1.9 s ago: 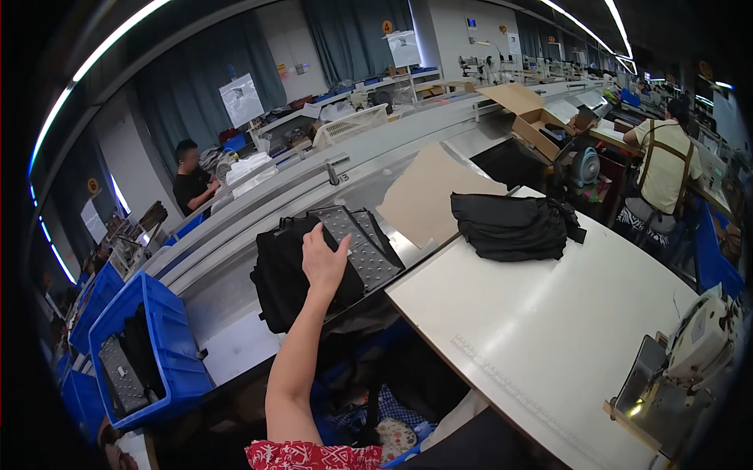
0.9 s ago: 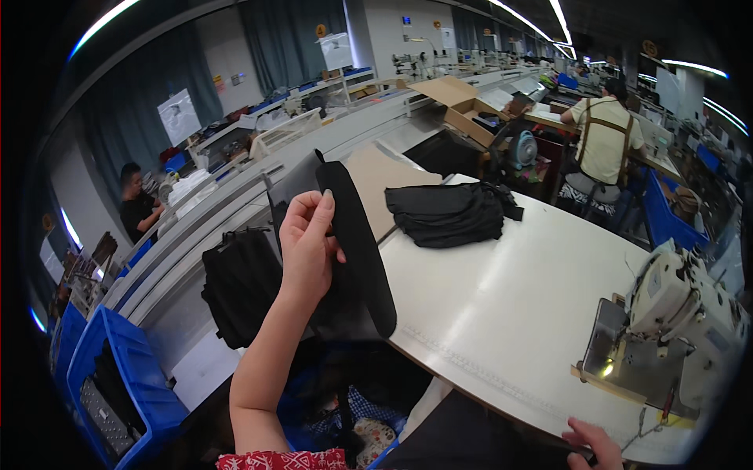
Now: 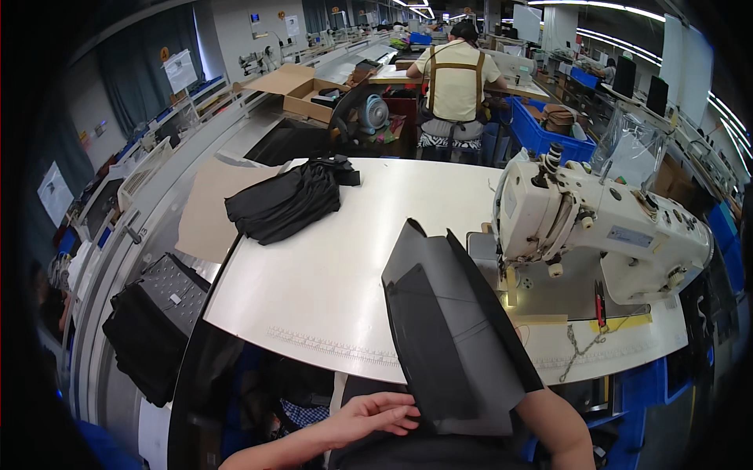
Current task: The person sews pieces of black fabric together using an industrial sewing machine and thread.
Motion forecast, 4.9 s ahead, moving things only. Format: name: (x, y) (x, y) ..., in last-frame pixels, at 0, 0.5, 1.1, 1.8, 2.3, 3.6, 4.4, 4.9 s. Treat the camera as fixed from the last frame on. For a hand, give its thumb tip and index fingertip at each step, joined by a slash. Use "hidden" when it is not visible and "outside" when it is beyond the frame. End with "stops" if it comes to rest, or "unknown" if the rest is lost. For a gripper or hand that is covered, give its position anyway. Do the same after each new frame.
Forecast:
black and gray fabric panel with eyelets: (453, 335) (456, 348) (459, 359) (395, 368) (396, 393) (446, 443) stops
left hand: (397, 404)/(411, 402) (406, 388)/(407, 396) (415, 395)/(411, 399) (348, 430)/(383, 387) (229, 426)/(284, 396) (441, 432)/(444, 414) (449, 429)/(457, 414) (440, 430)/(452, 408)
right hand: (487, 311)/(461, 310) (494, 323)/(486, 315) (503, 340)/(496, 340) (448, 331)/(444, 328) (445, 399)/(425, 390) (474, 424)/(468, 406) (480, 430)/(468, 421) (475, 426)/(468, 423)

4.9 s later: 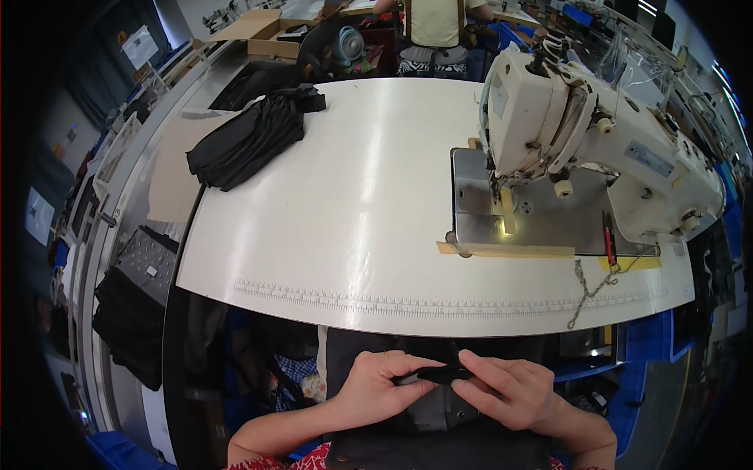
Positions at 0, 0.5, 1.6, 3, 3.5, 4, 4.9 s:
black and gray fabric panel with eyelets: (438, 402) (438, 405) (446, 409) (440, 409) (440, 409) (447, 408) (329, 286)
left hand: (432, 387)/(444, 362) (430, 389)/(444, 367) (441, 396)/(452, 379) (438, 394)/(452, 373) (439, 393)/(450, 373) (447, 395)/(454, 378) (383, 226)/(396, 208)
right hand: (472, 384)/(462, 381) (471, 388)/(461, 382) (466, 394)/(464, 379) (471, 396)/(458, 393) (470, 396)/(458, 391) (472, 396)/(460, 379) (421, 267)/(409, 278)

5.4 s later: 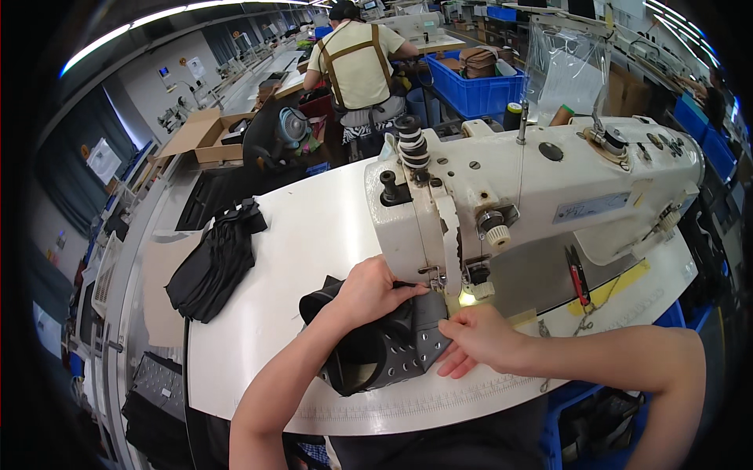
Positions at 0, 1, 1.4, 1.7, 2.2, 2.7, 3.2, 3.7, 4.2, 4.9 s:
black and gray fabric panel with eyelets: (376, 338) (375, 333) (367, 328) (370, 330) (369, 331) (372, 330) (368, 327) (370, 322) (368, 328) (367, 331)
left hand: (420, 291)/(422, 278) (421, 285)/(422, 269) (432, 340)/(446, 313) (421, 331)/(432, 306) (426, 326)/(433, 300) (425, 325)/(433, 298) (424, 333)/(429, 318) (432, 328)/(430, 307) (420, 318)/(424, 308) (420, 319)/(423, 307)
right hand: (439, 325)/(440, 341) (444, 322)/(453, 338) (442, 316)/(454, 336) (440, 318)/(455, 339) (440, 320)/(450, 342) (441, 318)/(451, 338) (438, 318)/(456, 342) (451, 309)/(470, 326) (472, 316)/(468, 310) (469, 319)/(464, 312)

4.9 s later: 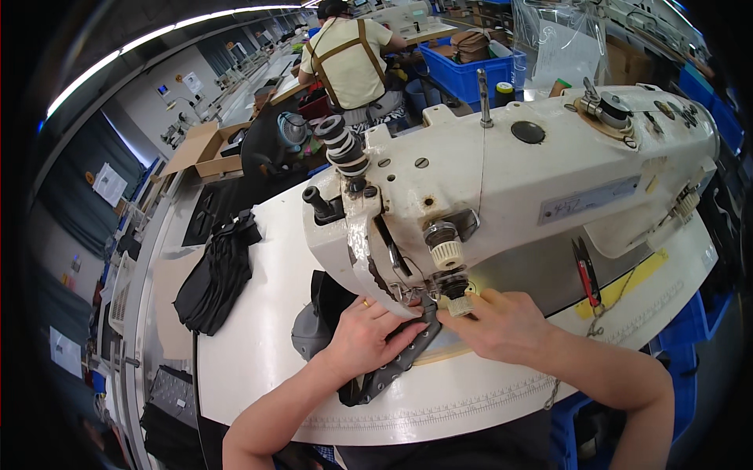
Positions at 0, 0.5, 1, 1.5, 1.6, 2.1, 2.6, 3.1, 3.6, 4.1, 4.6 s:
black and gray fabric panel with eyelets: (359, 341) (361, 341) (362, 344) (364, 354) (365, 354) (357, 330) (360, 318) (361, 309) (357, 303) (355, 294) (355, 292)
left hand: (416, 326)/(417, 314) (411, 321)/(418, 311) (410, 325)/(419, 314) (407, 334)/(425, 314) (409, 334)/(426, 314) (418, 328)/(424, 311) (423, 322)/(429, 307) (420, 322)/(426, 308) (418, 320)/(426, 309) (414, 308)/(421, 297) (416, 303)/(422, 292)
right hand: (468, 325)/(461, 318) (468, 326)/(456, 312) (469, 329)/(450, 312) (464, 335)/(444, 318) (465, 335)/(445, 317) (469, 330)/(454, 323) (475, 318)/(453, 309) (477, 315)/(447, 308) (475, 315)/(447, 306) (469, 317)/(442, 304) (479, 313)/(449, 302)

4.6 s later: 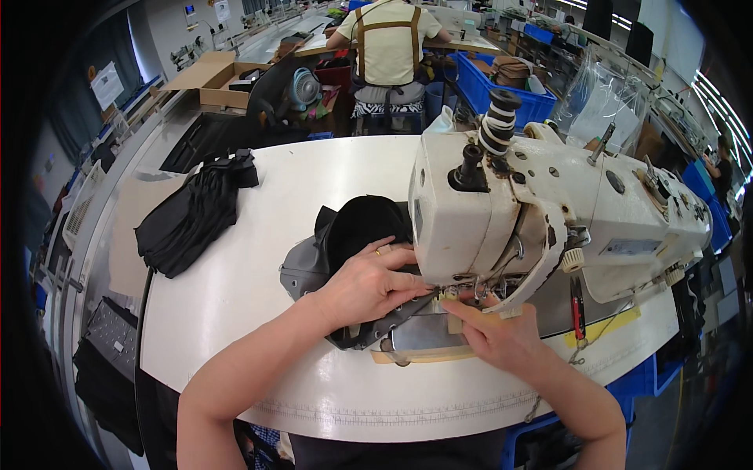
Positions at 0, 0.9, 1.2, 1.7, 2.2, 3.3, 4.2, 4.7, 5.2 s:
black and gray fabric panel with eyelets: (355, 270) (353, 267) (328, 320) (294, 386) (383, 441) outside outside outside outside
left hand: (418, 297)/(428, 287) (418, 298)/(429, 291) (384, 415)/(352, 398) (290, 423)/(339, 369) (417, 457)/(434, 416) outside/(365, 443) outside outside outside/(385, 466)
right hand: (475, 321)/(451, 304) (475, 317)/(456, 306) (427, 367)/(427, 311) (414, 424)/(391, 399) (438, 447)/(426, 399) outside/(411, 466) outside outside outside

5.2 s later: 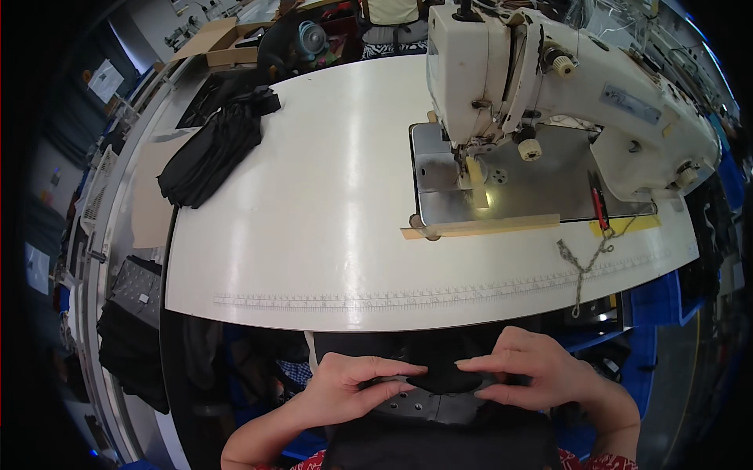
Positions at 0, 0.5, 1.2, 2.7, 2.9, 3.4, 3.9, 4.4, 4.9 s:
left hand: (406, 389)/(419, 367) (411, 377)/(420, 354) (429, 376)/(434, 359) (430, 377)/(436, 355) (429, 374)/(435, 352) (430, 376)/(437, 355) (432, 376)/(439, 354) stops
right hand: (483, 399)/(461, 366) (477, 379)/(468, 362) (463, 375)/(452, 346) (459, 375)/(446, 365) (451, 378)/(454, 368) (449, 376)/(448, 365) (451, 374)/(446, 359) (453, 371)/(448, 353) (468, 371)/(452, 366)

